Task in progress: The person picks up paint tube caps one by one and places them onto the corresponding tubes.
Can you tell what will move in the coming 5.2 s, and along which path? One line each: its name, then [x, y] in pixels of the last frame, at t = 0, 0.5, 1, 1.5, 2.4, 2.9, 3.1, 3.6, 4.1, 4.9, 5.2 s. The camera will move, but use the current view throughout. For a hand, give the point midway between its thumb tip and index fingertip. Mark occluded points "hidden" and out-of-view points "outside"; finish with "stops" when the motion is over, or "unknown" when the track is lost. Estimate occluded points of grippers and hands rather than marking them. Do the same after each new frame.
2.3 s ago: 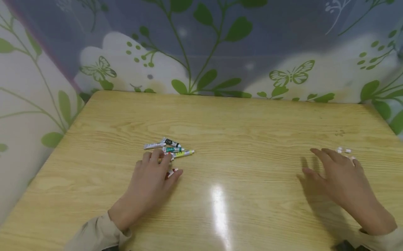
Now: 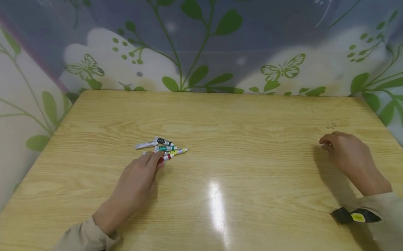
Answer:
red paint tube: [164, 159] [193, 145] [231, 150] [232, 160] [235, 162] [236, 163] [236, 163] [236, 165] [237, 166] [236, 164] [233, 161]
small white cap: [322, 145] [299, 133] [281, 148] [263, 159] [260, 164] [259, 165] [260, 166] [261, 168] [261, 168] [258, 165] [256, 162]
left hand: [165, 158] [195, 146] [230, 151] [231, 161] [233, 163] [235, 164] [235, 164] [235, 165] [237, 166] [236, 165] [232, 161]
right hand: [315, 144] [294, 134] [274, 145] [257, 157] [255, 162] [256, 163] [256, 162] [256, 163] [257, 163] [265, 152] [255, 160]

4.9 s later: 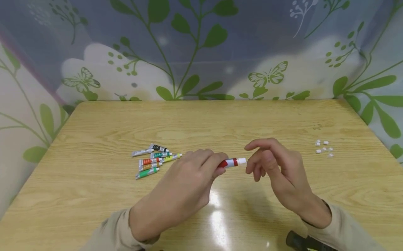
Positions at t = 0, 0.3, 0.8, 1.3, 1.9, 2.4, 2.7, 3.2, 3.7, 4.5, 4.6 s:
right hand: [250, 150] [241, 158] [241, 159] [248, 152] [240, 163] [248, 163] [239, 165] stops

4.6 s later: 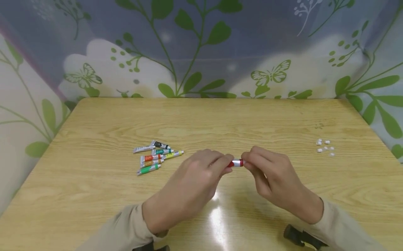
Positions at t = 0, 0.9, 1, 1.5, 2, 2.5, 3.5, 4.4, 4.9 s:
red paint tube: [232, 163] [229, 140] [228, 140] [226, 137] [226, 137] [224, 135] stops
small white cap: [244, 161] [241, 140] [240, 140] [237, 136] [236, 136] stops
left hand: [230, 162] [187, 158] [177, 161] [159, 164] [159, 165] [159, 167] [159, 168] stops
right hand: [241, 161] [238, 141] [237, 140] [234, 138] [235, 136] [233, 135] [233, 135] [234, 135] [252, 138]

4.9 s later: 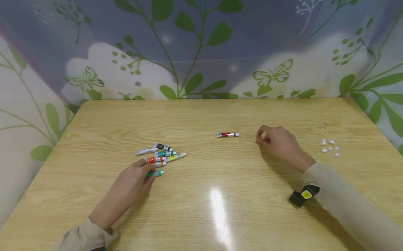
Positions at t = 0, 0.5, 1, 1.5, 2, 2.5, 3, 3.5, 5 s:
light green paint tube: [153, 174] [153, 174] [153, 174] [153, 174] [153, 175] [162, 175] [186, 176] [203, 167] [224, 156]
small white cap: [337, 154] [337, 154] [337, 154] [334, 156] [328, 162] [290, 173] [270, 169] [256, 164] [245, 154]
left hand: [159, 172] [159, 171] [158, 171] [159, 171] [159, 171] [169, 174] [191, 173] [207, 166] [226, 158]
right hand: [255, 138] [300, 145] [328, 152] [327, 155] [321, 161] [284, 170] [266, 168] [253, 163] [247, 154]

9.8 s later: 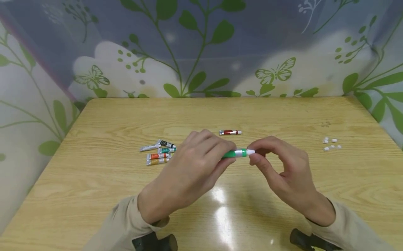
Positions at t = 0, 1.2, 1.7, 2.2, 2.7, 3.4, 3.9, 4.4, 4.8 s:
light green paint tube: [232, 153] [234, 153] [233, 153] [235, 154] [239, 160] [236, 155] [234, 161] [230, 149] [231, 145]
small white cap: [251, 152] [252, 153] [251, 151] [253, 153] [256, 161] [252, 153] [247, 161] [241, 150] [240, 145]
left hand: [234, 154] [235, 155] [234, 153] [237, 154] [239, 160] [237, 155] [236, 162] [232, 149] [232, 144]
right hand: [249, 151] [251, 152] [252, 151] [252, 152] [254, 157] [250, 153] [299, 145] [317, 148] [316, 148]

